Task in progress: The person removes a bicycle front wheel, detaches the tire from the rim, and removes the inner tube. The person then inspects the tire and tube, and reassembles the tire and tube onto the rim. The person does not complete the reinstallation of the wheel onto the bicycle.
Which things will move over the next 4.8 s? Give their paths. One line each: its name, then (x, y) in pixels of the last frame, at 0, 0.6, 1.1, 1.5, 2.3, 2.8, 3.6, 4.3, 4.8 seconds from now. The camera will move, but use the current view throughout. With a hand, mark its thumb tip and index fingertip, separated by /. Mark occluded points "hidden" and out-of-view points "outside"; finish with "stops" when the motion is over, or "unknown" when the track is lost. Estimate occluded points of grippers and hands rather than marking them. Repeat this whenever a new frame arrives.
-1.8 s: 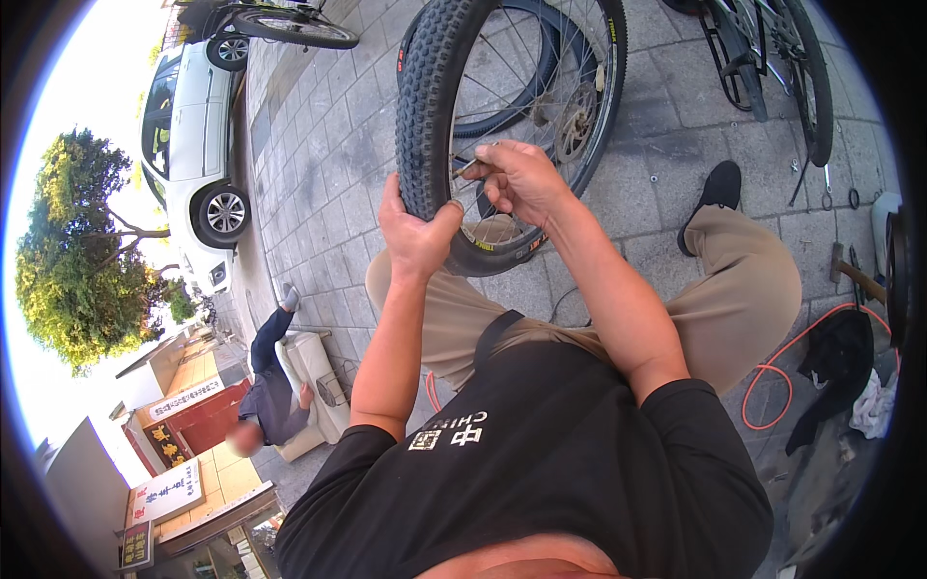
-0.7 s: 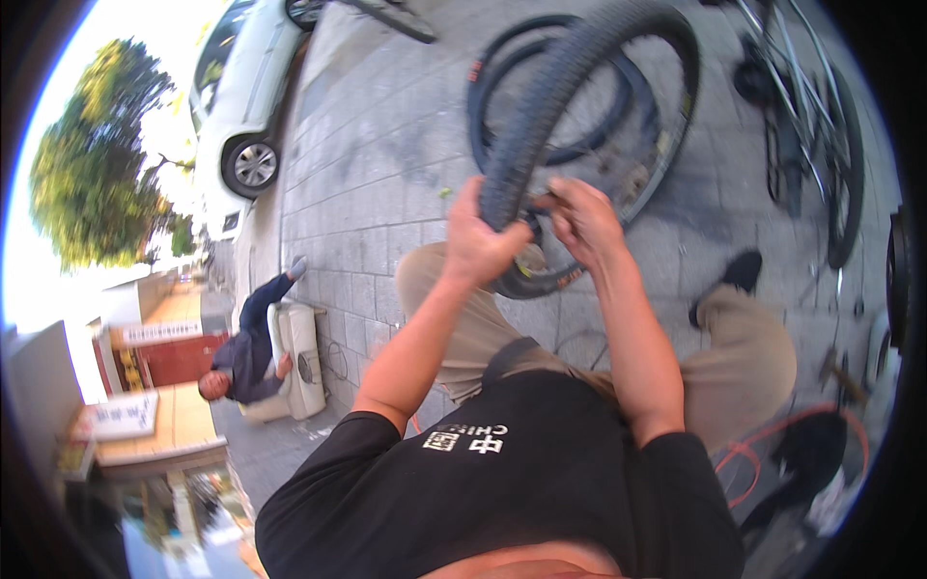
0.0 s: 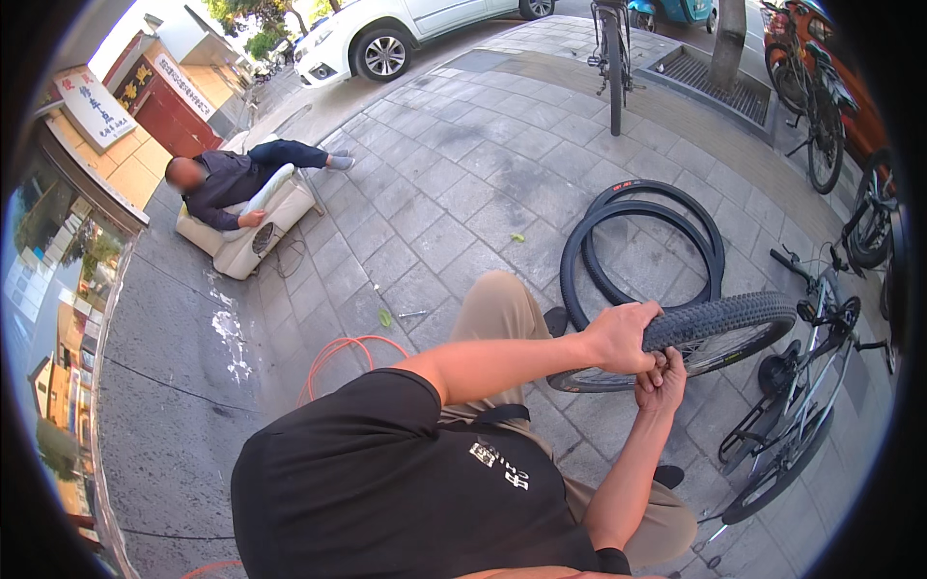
bicycle wheel with knobby tire: (688, 333) (682, 347) (681, 351) (691, 344) (700, 346) stops

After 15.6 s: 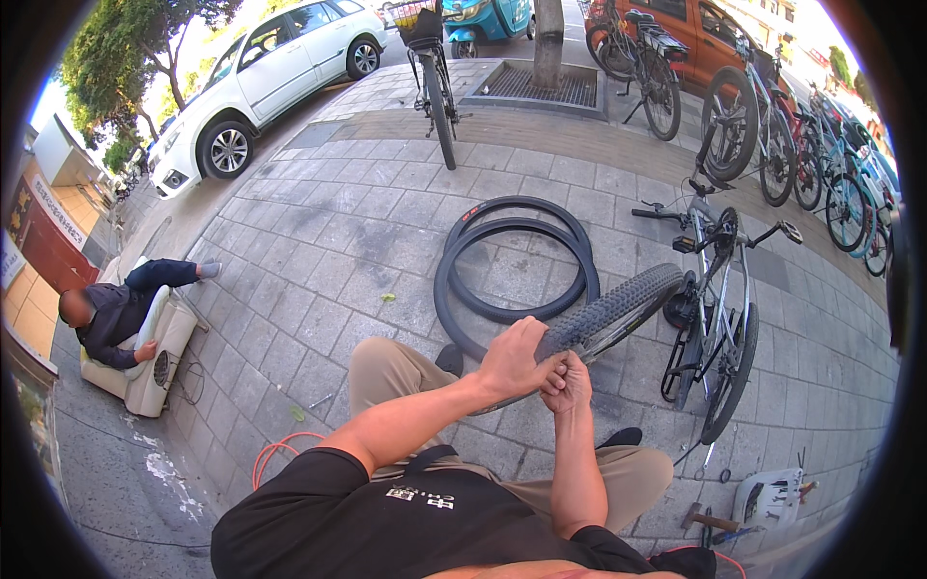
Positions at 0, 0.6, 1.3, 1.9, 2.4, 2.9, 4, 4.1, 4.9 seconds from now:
bicycle wheel with knobby tire: (585, 326) (584, 326) (585, 326) (585, 326) (586, 327) (588, 326) (591, 334) (590, 334) (597, 353)
left hand: (560, 357)/(544, 333) (562, 355)/(546, 333) (560, 355)/(546, 332) (559, 355)/(546, 333) (559, 356)/(544, 333) (580, 348)/(555, 319) (583, 354)/(564, 343) (582, 354)/(564, 343) (594, 376)/(584, 362)
right hand: (563, 349)/(562, 358) (565, 349)/(561, 357) (564, 349)/(560, 356) (563, 349)/(562, 359) (564, 348)/(560, 358) (563, 343)/(558, 357) (565, 360)/(565, 372) (565, 360)/(565, 373) (583, 371)/(572, 387)

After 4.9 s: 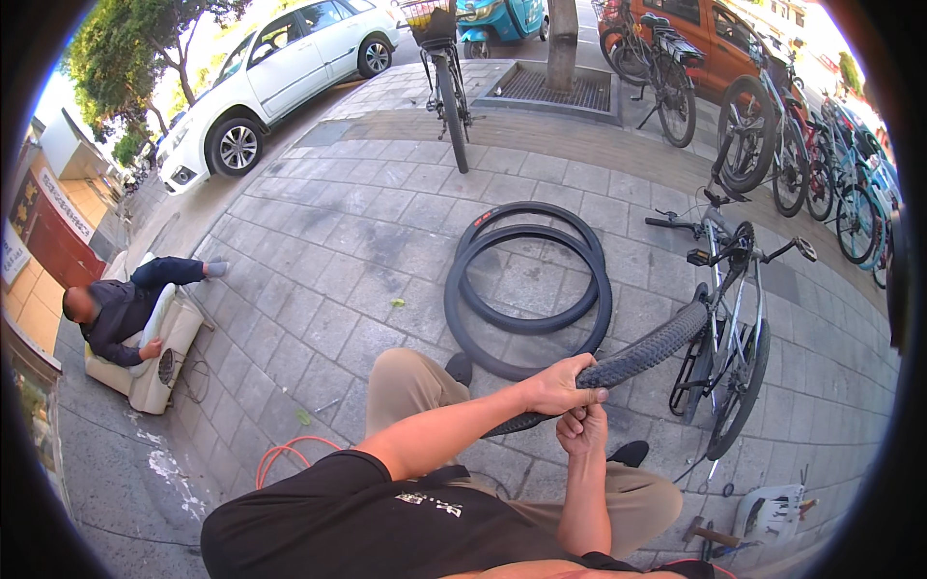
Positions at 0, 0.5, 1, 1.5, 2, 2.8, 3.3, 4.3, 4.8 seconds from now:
bicycle wheel with knobby tire: (611, 372) (617, 372) (620, 366) (615, 365) (621, 355) (611, 359) stops
left hand: (607, 396)/(597, 380) (613, 398)/(608, 383) (615, 391)/(613, 367) (605, 386)/(598, 366) (614, 371)/(596, 352) (602, 369)/(579, 369) (606, 371)/(595, 377) (603, 360)/(591, 369) (604, 358)/(592, 368)

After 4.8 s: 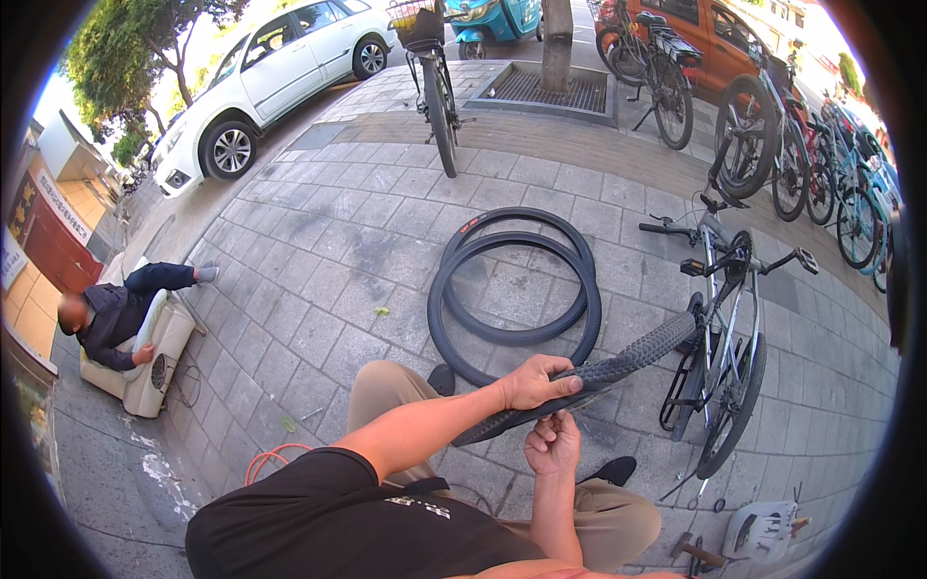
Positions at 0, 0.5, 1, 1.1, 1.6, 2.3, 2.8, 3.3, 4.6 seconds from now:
bicycle wheel with knobby tire: (588, 381) (589, 382) (587, 383) (587, 384) (584, 380) (582, 377) (586, 378) (586, 377) (565, 379)
left hand: (581, 382)/(569, 390) (580, 384)/(568, 392) (580, 387)/(566, 393) (580, 387)/(566, 394) (576, 377)/(566, 398) (574, 371)/(566, 395) (578, 374)/(568, 397) (578, 371)/(571, 395) (560, 349)/(553, 357)

